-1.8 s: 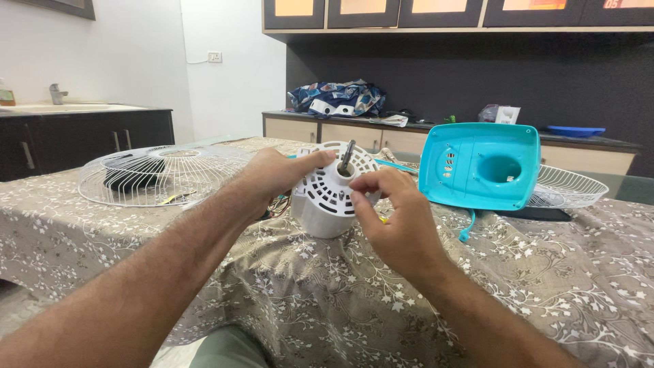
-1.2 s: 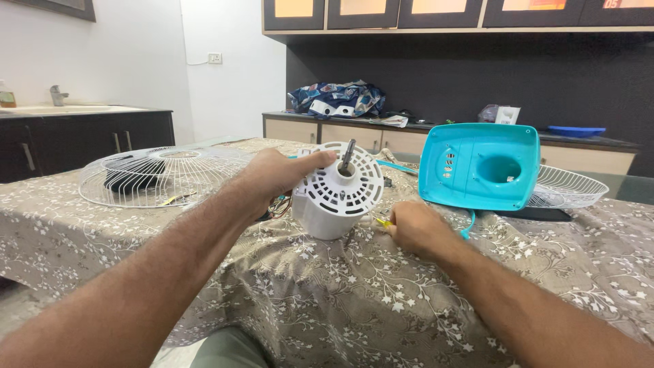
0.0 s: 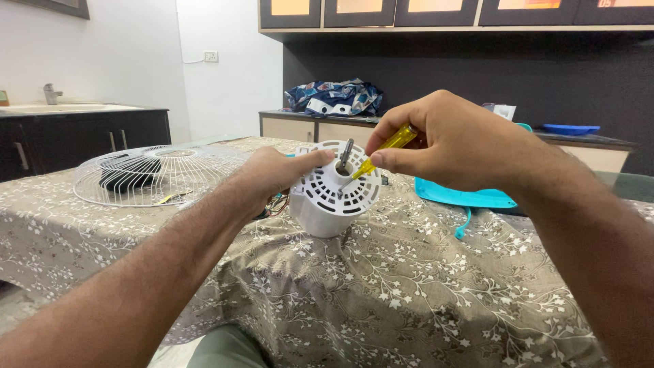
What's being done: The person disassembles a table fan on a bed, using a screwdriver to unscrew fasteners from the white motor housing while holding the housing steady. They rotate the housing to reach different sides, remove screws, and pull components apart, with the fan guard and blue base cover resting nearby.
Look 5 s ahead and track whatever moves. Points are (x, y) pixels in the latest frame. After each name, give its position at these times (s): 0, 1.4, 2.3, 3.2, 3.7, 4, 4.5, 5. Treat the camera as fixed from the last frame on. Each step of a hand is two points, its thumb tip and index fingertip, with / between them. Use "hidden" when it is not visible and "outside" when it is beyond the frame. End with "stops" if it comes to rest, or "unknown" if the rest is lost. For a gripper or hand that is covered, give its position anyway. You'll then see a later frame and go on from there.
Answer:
yellow-handled screwdriver: (380, 154) (366, 154) (368, 159) (367, 163) stops
right hand: (371, 165)/(371, 153) (361, 165)/(374, 157) (367, 175)/(381, 158) (369, 166)/(393, 162) (365, 168)/(381, 161) (365, 168)/(389, 169) (364, 176)/(383, 160) (352, 182)/(367, 156)

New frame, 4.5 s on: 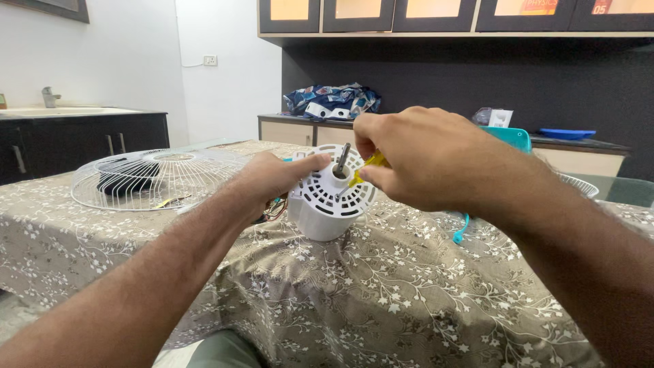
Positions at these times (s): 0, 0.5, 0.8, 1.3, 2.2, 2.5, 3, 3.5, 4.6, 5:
white fan motor housing: (328, 194) (329, 194) (329, 196) (328, 194) (327, 192) (323, 191) (325, 191) (326, 190) (339, 185) (359, 211)
yellow-handled screwdriver: (365, 170) (366, 170) (365, 168) (358, 169) (346, 141) (343, 140) (346, 147) (350, 137) (392, 168) (409, 226)
small metal screw: (337, 198) (338, 198) (339, 199) (337, 197) (334, 189) (330, 185) (331, 191) (332, 175) hidden hidden
left hand: (326, 164)/(300, 186) (325, 164)/(299, 187) (326, 165)/(298, 186) (324, 163)/(301, 187) (318, 153)/(297, 187) (313, 148)/(287, 185) (324, 159)/(302, 190) (319, 141)/(300, 186) (348, 152)/(317, 172) (368, 203)/(333, 215)
right hand: (363, 182)/(381, 165) (351, 187)/(365, 161) (351, 185)/(370, 157) (358, 173)/(382, 167) (342, 152)/(352, 137) (336, 149)/(348, 134) (346, 157)/(354, 143) (357, 141)/(359, 131) (398, 176)/(394, 160) (408, 237)/(415, 233)

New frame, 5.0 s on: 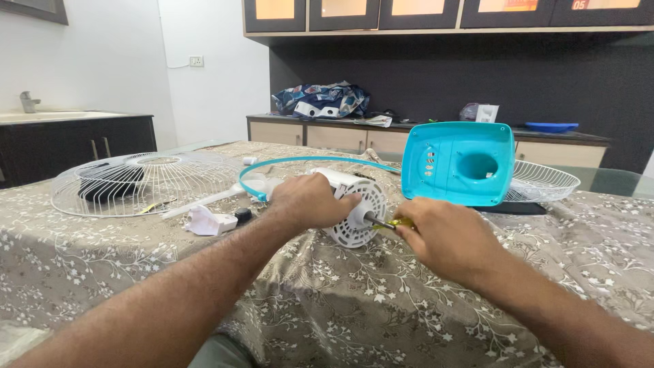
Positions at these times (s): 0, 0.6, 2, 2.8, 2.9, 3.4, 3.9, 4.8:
white fan motor housing: (349, 210) (341, 209) (321, 208) (327, 216) (326, 216) (325, 216) (325, 216) (313, 213)
yellow-handled screwdriver: (399, 223) (387, 250) (372, 243) (369, 244) (382, 247) (368, 245) (372, 244) (381, 226)
left hand: (358, 201)/(324, 214) (349, 211)/(317, 238) (333, 229)/(300, 252) (340, 180)/(336, 188) (339, 182)/(336, 190) (338, 176)/(330, 185) (335, 178)/(329, 181) (272, 163)/(265, 186)
right hand: (398, 234)/(404, 230) (389, 256)/(399, 254) (383, 245)/(389, 251) (376, 247)/(379, 257) (377, 251)/(383, 243) (376, 247)/(375, 265) (367, 248)/(381, 246) (393, 225)/(387, 241)

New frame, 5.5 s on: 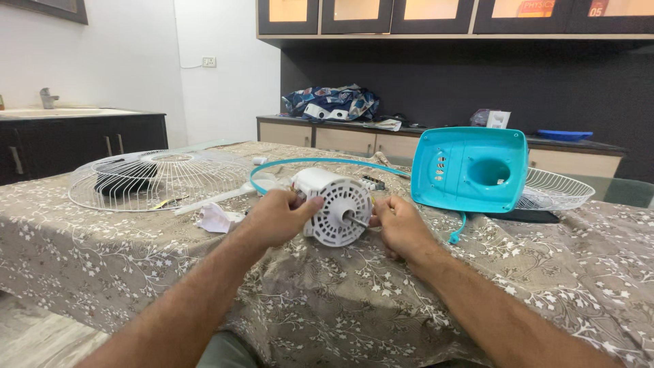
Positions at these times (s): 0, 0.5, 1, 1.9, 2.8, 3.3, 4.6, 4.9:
white fan motor housing: (331, 208) (309, 180) (308, 184) (315, 194) stops
yellow-handled screwdriver: (386, 210) (381, 195) (421, 186) (413, 191) (420, 211) (417, 174) (428, 230) (421, 210)
left hand: (317, 200)/(307, 223) (279, 165)/(280, 191) (273, 179)/(287, 198) (281, 188)/(293, 206) stops
right hand: (379, 199)/(374, 214) (390, 199)/(384, 209) (410, 193)/(417, 207) (406, 208)/(408, 210) (415, 228)/(408, 227) (408, 179)/(401, 180) (421, 250)/(416, 242) (414, 224)/(415, 233)

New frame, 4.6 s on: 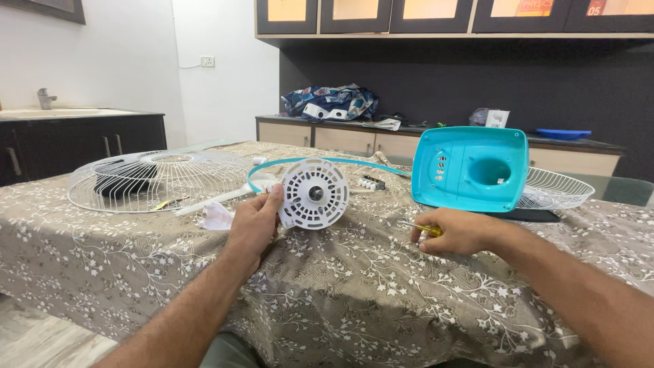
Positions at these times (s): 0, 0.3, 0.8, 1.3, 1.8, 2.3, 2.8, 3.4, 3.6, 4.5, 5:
white fan motor housing: (313, 194) (313, 193) (314, 195) (315, 194) (306, 180) (315, 161) (306, 150) (330, 134) (311, 132) (335, 136) (334, 147)
yellow-handled screwdriver: (429, 230) (422, 210) (434, 177) (384, 214) (395, 217) (403, 176) (410, 154) (327, 204) (376, 181) (390, 150) (406, 119)
small metal screw: hidden hidden (420, 180) hidden hidden hidden hidden hidden hidden hidden (384, 131)
left hand: (278, 189)/(291, 207) (278, 188)/(291, 207) (279, 188)/(292, 208) (279, 188)/(292, 207) (271, 177)/(284, 198) (284, 132)/(286, 146) (272, 115)/(275, 133) (298, 90)/(296, 112) (270, 87)/(274, 108) (294, 92)/(298, 119) (289, 127)/(298, 158)
right hand: (422, 250)/(417, 242) (415, 223)/(416, 233) (430, 175)/(421, 186) (371, 226)/(374, 222) (383, 228)/(382, 223) (388, 187)/(389, 189) (395, 163)/(394, 171) (312, 215)/(344, 216) (354, 190)/(389, 198) (388, 161)/(392, 159) (388, 133)/(391, 131)

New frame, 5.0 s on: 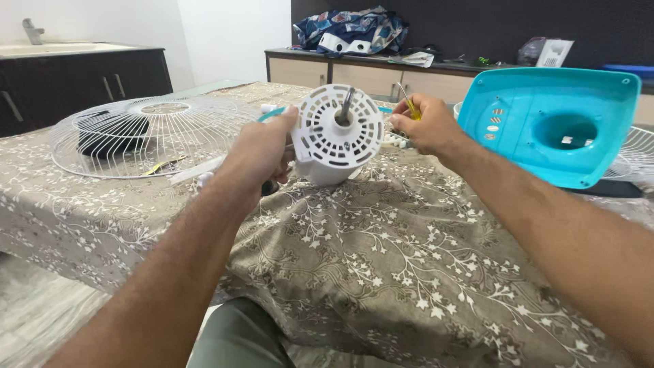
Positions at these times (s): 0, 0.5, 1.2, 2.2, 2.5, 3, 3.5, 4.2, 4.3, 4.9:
white fan motor housing: (337, 135) (327, 147) (333, 170) (339, 192) (333, 196) (334, 188) (333, 189) (336, 196) stops
yellow-handled screwdriver: (412, 106) (406, 116) (353, 185) (353, 214) (380, 210) (377, 161) (351, 155) (350, 176) (351, 176) (358, 183)
small metal screw: (389, 119) (365, 123) hidden hidden hidden hidden hidden hidden hidden hidden
left hand: (291, 113)/(300, 146) (289, 131)/(297, 157) (320, 162)/(311, 186) (338, 179)/(318, 205) (335, 179)/(304, 204) (319, 157)/(309, 192) (324, 153)/(303, 183) (340, 159)/(309, 186) (341, 161)/(310, 187) (345, 165)/(311, 186)
right hand: (393, 121)/(396, 119) (374, 128)/(372, 125) (338, 184)/(341, 176) (345, 211)/(347, 205) (359, 215)/(360, 212) (353, 171)/(356, 165) (338, 179)/(335, 173) (341, 196)/(344, 191) (340, 197)/(345, 193) (343, 199)/(352, 200)

